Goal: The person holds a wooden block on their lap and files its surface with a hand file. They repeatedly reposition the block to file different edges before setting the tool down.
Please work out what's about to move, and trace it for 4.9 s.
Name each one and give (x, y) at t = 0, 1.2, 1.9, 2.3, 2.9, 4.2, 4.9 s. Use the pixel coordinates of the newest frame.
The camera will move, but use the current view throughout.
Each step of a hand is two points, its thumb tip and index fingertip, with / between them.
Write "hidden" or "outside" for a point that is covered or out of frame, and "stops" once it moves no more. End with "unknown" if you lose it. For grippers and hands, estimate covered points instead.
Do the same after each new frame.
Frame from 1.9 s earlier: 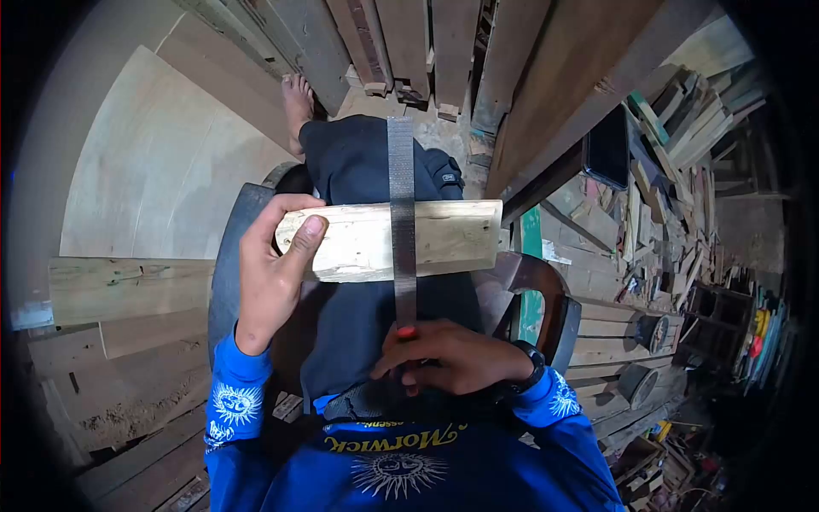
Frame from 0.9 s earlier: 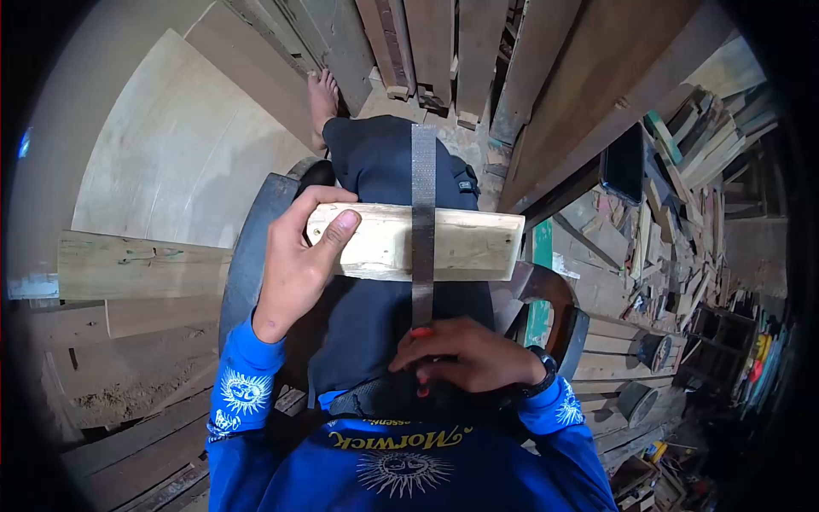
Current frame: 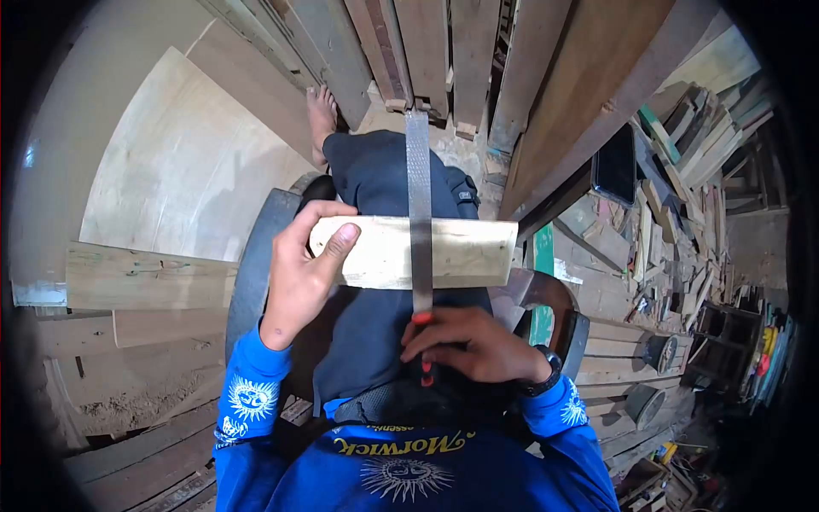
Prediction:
metal hand file with red and black handle: (421, 250) (407, 281) (396, 283) (389, 289) (392, 286) (399, 267) (395, 286)
right hand: (428, 356)/(406, 345) (431, 381)/(407, 375) (424, 373)/(405, 368) (423, 368)/(408, 361) (418, 365)/(404, 360) (425, 369)/(411, 365) (419, 369)/(410, 369)

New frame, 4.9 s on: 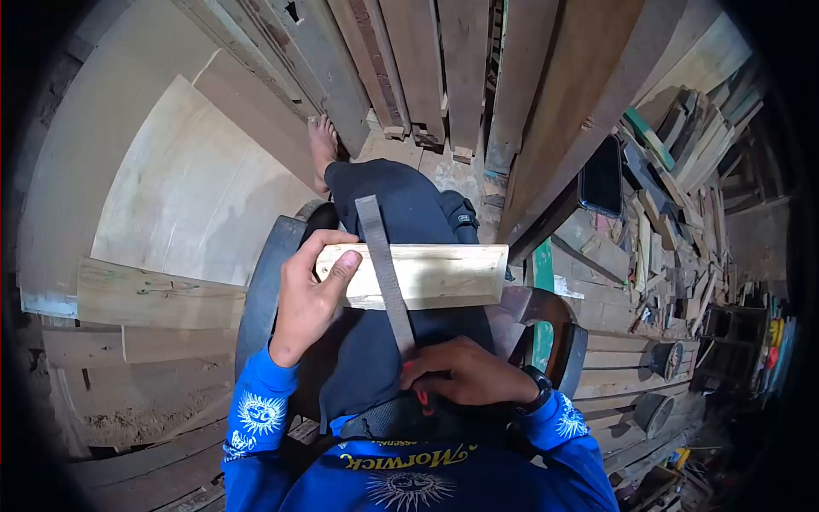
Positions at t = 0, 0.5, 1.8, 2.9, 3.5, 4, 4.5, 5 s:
metal hand file with red and black handle: (395, 305) (389, 290) (395, 301) (413, 292) (418, 308) (428, 282) (421, 304) (430, 280)
right hand: (420, 382)/(411, 382) (426, 380)/(414, 372) (426, 380)/(414, 370) (419, 373)/(409, 364) (419, 376)/(408, 370) (427, 358)/(417, 350) (424, 373)/(411, 369) (427, 354)/(416, 351)

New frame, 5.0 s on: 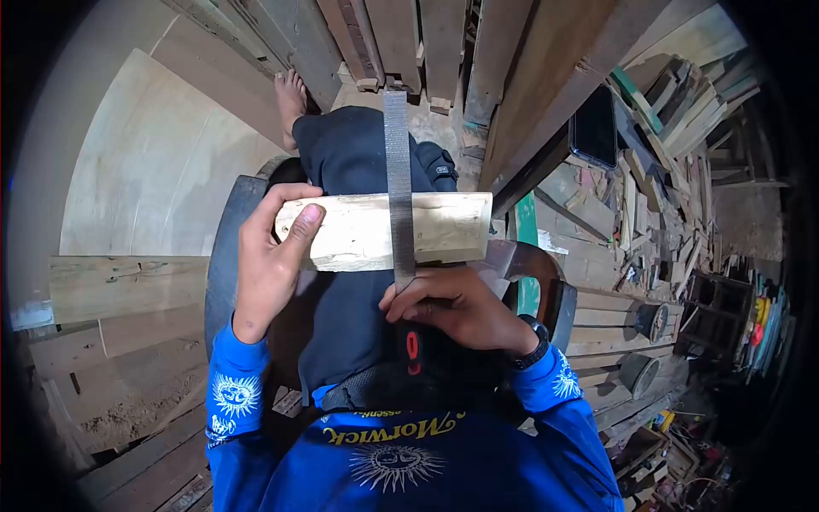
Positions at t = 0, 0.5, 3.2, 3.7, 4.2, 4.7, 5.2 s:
pale wooden block: (384, 232) (384, 228) (384, 228) (384, 228) (384, 228) (387, 230) (375, 199)
metal hand file with red and black handle: (403, 234) (395, 248) hidden (398, 252) (397, 253) (396, 251) (394, 216)
left hand: (321, 203)/(319, 193) (276, 205)/(257, 176) unknown
right hand: (404, 318)/(392, 316) (396, 320)/(374, 307) unknown

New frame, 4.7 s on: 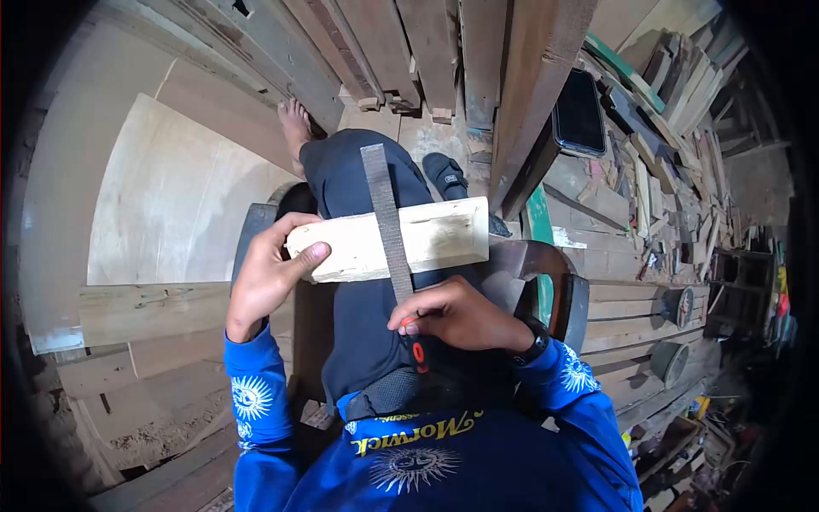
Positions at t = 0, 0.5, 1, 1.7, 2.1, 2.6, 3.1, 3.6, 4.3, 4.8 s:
pale wooden block: (389, 241) (371, 212) (364, 214) (368, 219) (370, 222) (375, 229) (377, 232) (381, 235) stops
metal hand file with red and black handle: (397, 260) (390, 227) (389, 239) (392, 242) (394, 233) (395, 243) (398, 250) (399, 258) (405, 235) (412, 271)
left hand: (330, 242)/(323, 220) (304, 201)/(307, 199) (303, 202)/(305, 193) unknown
right hand: (407, 325)/(393, 320) (389, 305)/(376, 296) (388, 316)/(374, 311) (395, 307)/(380, 299) (401, 314)/(380, 306) (395, 327)/(379, 321) (405, 379)/(368, 335) (401, 383)/(375, 338) (406, 369)/(393, 328) (420, 390)/(396, 353)

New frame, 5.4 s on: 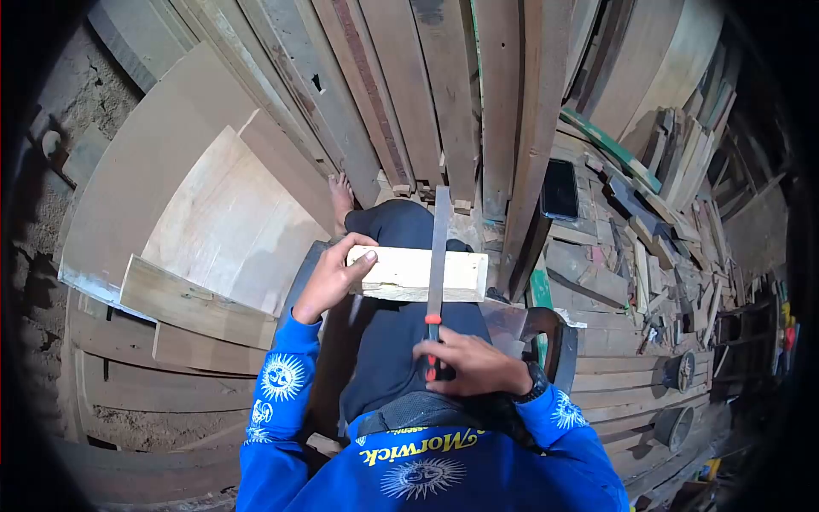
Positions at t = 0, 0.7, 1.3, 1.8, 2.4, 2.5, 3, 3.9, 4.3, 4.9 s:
metal hand file with red and black handle: (435, 284) (429, 290) (424, 314) (430, 287) (428, 302) (427, 285) (430, 295) (435, 279) (435, 282) (423, 281)
left hand: (374, 250)/(373, 246) (375, 251)/(374, 247) (375, 250)/(374, 246) (371, 251)/(374, 246) (376, 252)/(376, 250) (375, 252)/(376, 250) (376, 251)/(377, 250) (374, 252)/(379, 251) (372, 245)/(382, 250) (362, 238)/(376, 237)
right hand: (434, 387)/(419, 354) (435, 393)/(416, 360) (427, 372)/(427, 365) (427, 341)/(422, 327) (425, 351)/(419, 349) (423, 342)/(417, 339) (424, 342)/(414, 335) (428, 327)/(422, 324) stops

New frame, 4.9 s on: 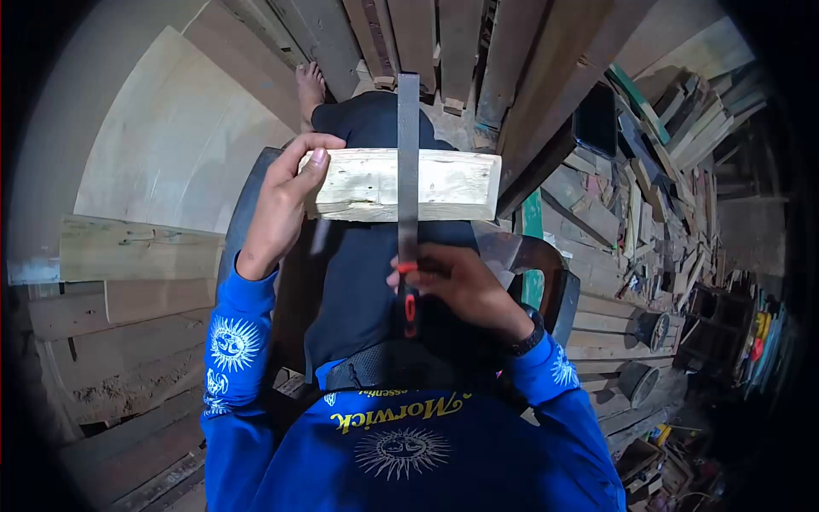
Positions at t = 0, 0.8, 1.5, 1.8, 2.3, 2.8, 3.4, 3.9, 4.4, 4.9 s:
right hand: (409, 277)/(397, 265) (413, 283)/(404, 262) (416, 278)/(405, 250) (413, 278)/(405, 250) (413, 289)/(401, 250) (414, 282)/(400, 260) (412, 288)/(397, 267) (412, 276)/(402, 253) (421, 265)/(411, 243) (425, 261)/(415, 241)

